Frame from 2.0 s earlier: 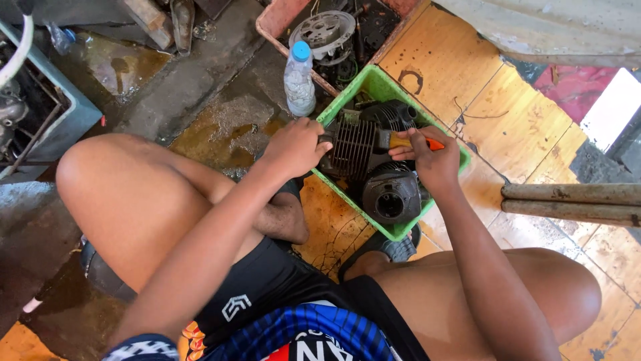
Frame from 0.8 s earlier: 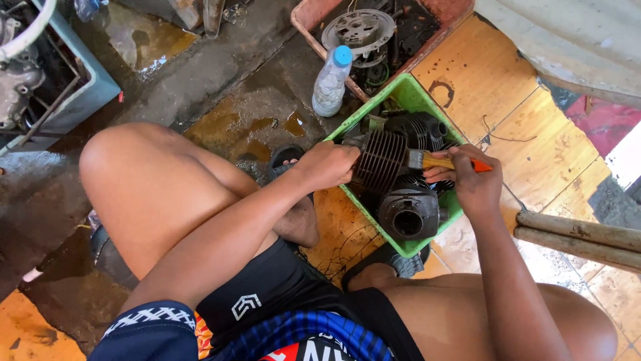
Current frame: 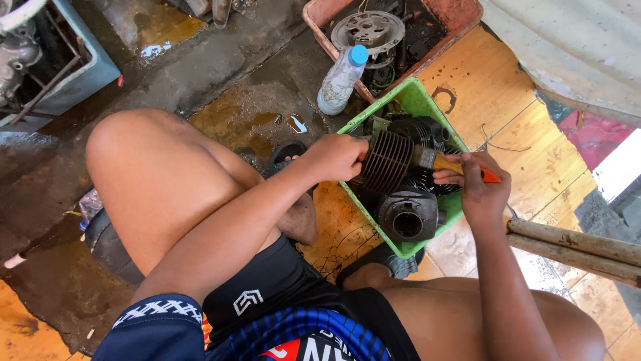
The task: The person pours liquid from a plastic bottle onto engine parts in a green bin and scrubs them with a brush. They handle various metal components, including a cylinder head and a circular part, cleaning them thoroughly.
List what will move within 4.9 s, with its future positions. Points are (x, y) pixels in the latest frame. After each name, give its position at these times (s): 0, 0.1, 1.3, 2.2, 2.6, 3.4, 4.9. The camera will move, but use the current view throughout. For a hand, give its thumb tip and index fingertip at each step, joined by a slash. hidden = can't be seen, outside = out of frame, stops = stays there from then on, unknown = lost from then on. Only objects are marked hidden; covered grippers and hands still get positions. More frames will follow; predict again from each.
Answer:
paintbrush with orange-tipped wooden handle: (451, 165) (455, 165) (402, 175) (381, 175) (387, 171) (391, 176) (418, 185)
finned engine cylinder with flat rusty four-hole face: (386, 161) (385, 164) (376, 163) (380, 157) (370, 160) (378, 153) (383, 160)
left hand: (358, 166)/(360, 155) (360, 161)/(358, 153) (364, 187)/(389, 131) (365, 189)/(374, 127) (367, 190)/(376, 133) (366, 188)/(375, 130) (380, 183)/(402, 140)
right hand: (467, 157)/(452, 165) (474, 156)/(457, 164) (387, 162)/(393, 169) (368, 174)/(367, 162) (371, 172)/(371, 162) (373, 175)/(370, 169) (402, 175)/(402, 168)

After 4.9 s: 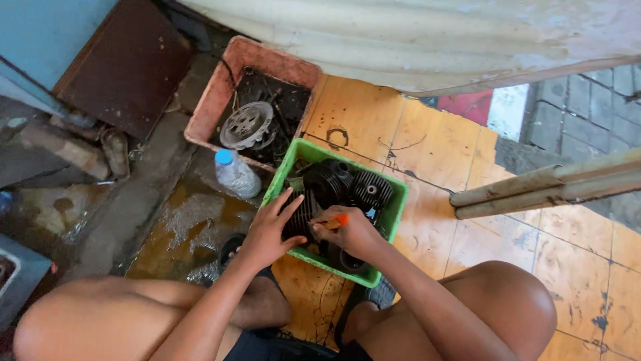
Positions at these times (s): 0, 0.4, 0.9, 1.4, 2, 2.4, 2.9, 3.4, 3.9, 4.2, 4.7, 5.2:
paintbrush with orange-tipped wooden handle: (333, 223) (337, 208) (347, 196) (349, 197) (348, 197) (332, 191) (328, 196) (318, 202) (325, 200) (332, 210) (345, 213) (345, 204)
finned engine cylinder with flat rusty four-hole face: (299, 216) (297, 216) (298, 215) (300, 217) (299, 215) (302, 211) (303, 210) (292, 219) (289, 219) (295, 225) (309, 227) (312, 220)
left hand: (308, 236)/(304, 193) (302, 236)/(288, 191) (299, 236)/(283, 192) (300, 236)/(283, 193) (275, 202)/(268, 201) (305, 217)/(274, 201) (304, 211)/(275, 201) (264, 198)/(261, 205) (261, 195)/(265, 196) (269, 199)/(265, 204) (281, 206)/(285, 205) (288, 200)/(292, 202)
right hand: (314, 223)/(313, 216) (317, 210)/(313, 205) (342, 190)/(329, 190) (341, 193)/(330, 193) (338, 195)/(335, 209) (325, 196)/(320, 197) (316, 188)/(321, 198) (306, 187)/(311, 199) (314, 186)/(313, 192) (320, 193)/(320, 201) (332, 198)/(331, 202) (329, 189)/(330, 196)

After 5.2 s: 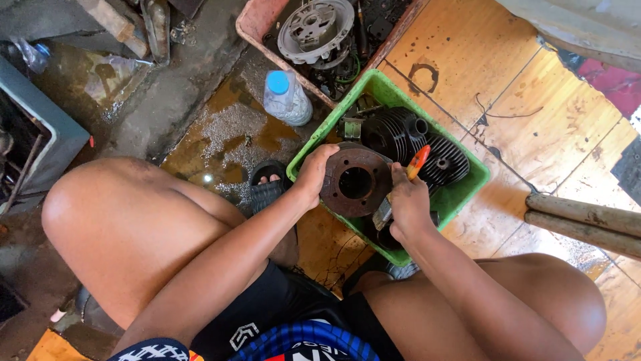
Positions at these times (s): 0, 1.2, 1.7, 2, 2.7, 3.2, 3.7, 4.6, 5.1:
paintbrush with orange-tipped wooden handle: (403, 183) (397, 178) (409, 174) (408, 180) (410, 174) (410, 170) (407, 167) (409, 162) (403, 163)
left hand: (335, 146)/(338, 146) (331, 146)/(335, 147) (332, 137)/(332, 136) (331, 135)/(332, 137) (331, 130)/(339, 142) (330, 133)/(338, 150) (329, 136)/(336, 150) (323, 146)/(334, 170) (333, 162)/(336, 177)

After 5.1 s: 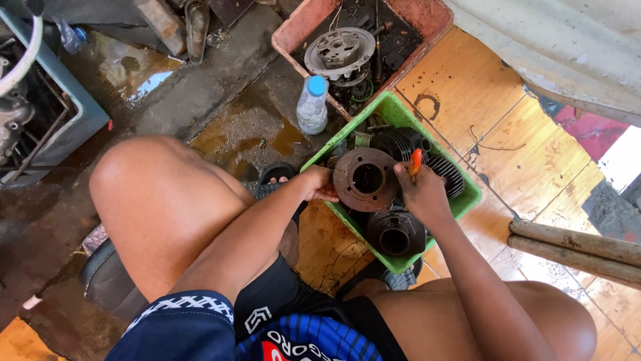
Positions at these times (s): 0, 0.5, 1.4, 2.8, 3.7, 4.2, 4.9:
paintbrush with orange-tipped wooden handle: (413, 169) (408, 172) (407, 194) (370, 213) (379, 172) (361, 181) (382, 173)
left hand: (340, 170)/(340, 185) (340, 181)/(339, 194) (350, 152)/(344, 152) (359, 204)/(363, 152) (362, 202)/(365, 148) (362, 201)/(367, 143) (369, 205)/(367, 144)
right hand: (398, 166)/(397, 173) (396, 168)/(398, 171) (394, 191)/(390, 184) (354, 198)/(360, 196) (360, 165)/(359, 162) (345, 177)/(346, 174) (371, 172)/(370, 173)

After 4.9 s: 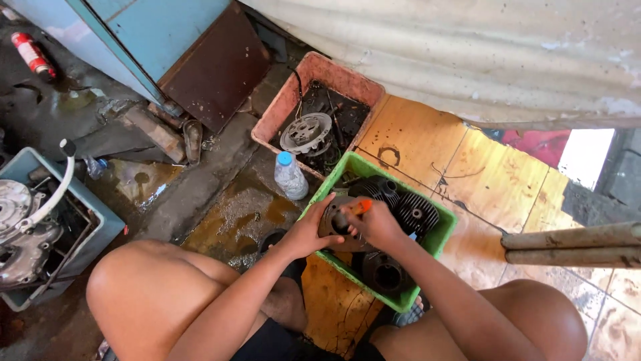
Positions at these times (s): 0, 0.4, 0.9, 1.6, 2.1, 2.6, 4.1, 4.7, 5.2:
paintbrush with orange-tipped wooden handle: (354, 211) (397, 214) (406, 215) (370, 237) (340, 255) stops
left hand: (348, 239)/(335, 191) (338, 219)/(321, 202) (339, 220)/(319, 205) (337, 218)/(321, 208) (337, 218)/(319, 206) (335, 222)/(358, 215) (326, 210)/(318, 202) (340, 219)/(320, 210) (346, 216)/(326, 215)
right hand: (345, 213)/(346, 214) (390, 217)/(388, 218) (394, 214)/(397, 223) (379, 246)/(375, 247) (404, 224)/(381, 212) (356, 264)/(332, 228) (377, 226)/(354, 180) (358, 221)/(375, 215) (358, 229)/(376, 221)

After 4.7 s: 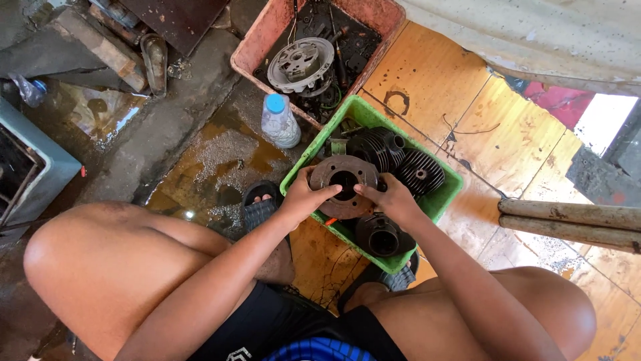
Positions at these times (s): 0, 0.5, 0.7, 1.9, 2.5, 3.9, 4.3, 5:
finned engine cylinder with flat rusty four-hole face: (344, 187) (350, 187) (369, 184) (437, 198) (430, 192) (414, 187) (419, 189) (454, 207)
left hand: (342, 186)/(317, 169) (350, 183)/(323, 174) (362, 180)/(341, 175) (369, 236)/(362, 222) (360, 236)/(353, 224) (330, 210)/(332, 210) (345, 237)/(344, 216) (378, 238)/(362, 208)
right hand: (360, 184)/(378, 176) (358, 191)/(378, 182) (373, 177)/(393, 187) (447, 197)/(455, 207) (440, 180)/(445, 200) (404, 170)/(430, 174) (396, 174)/(428, 169) (492, 176)/(478, 191)

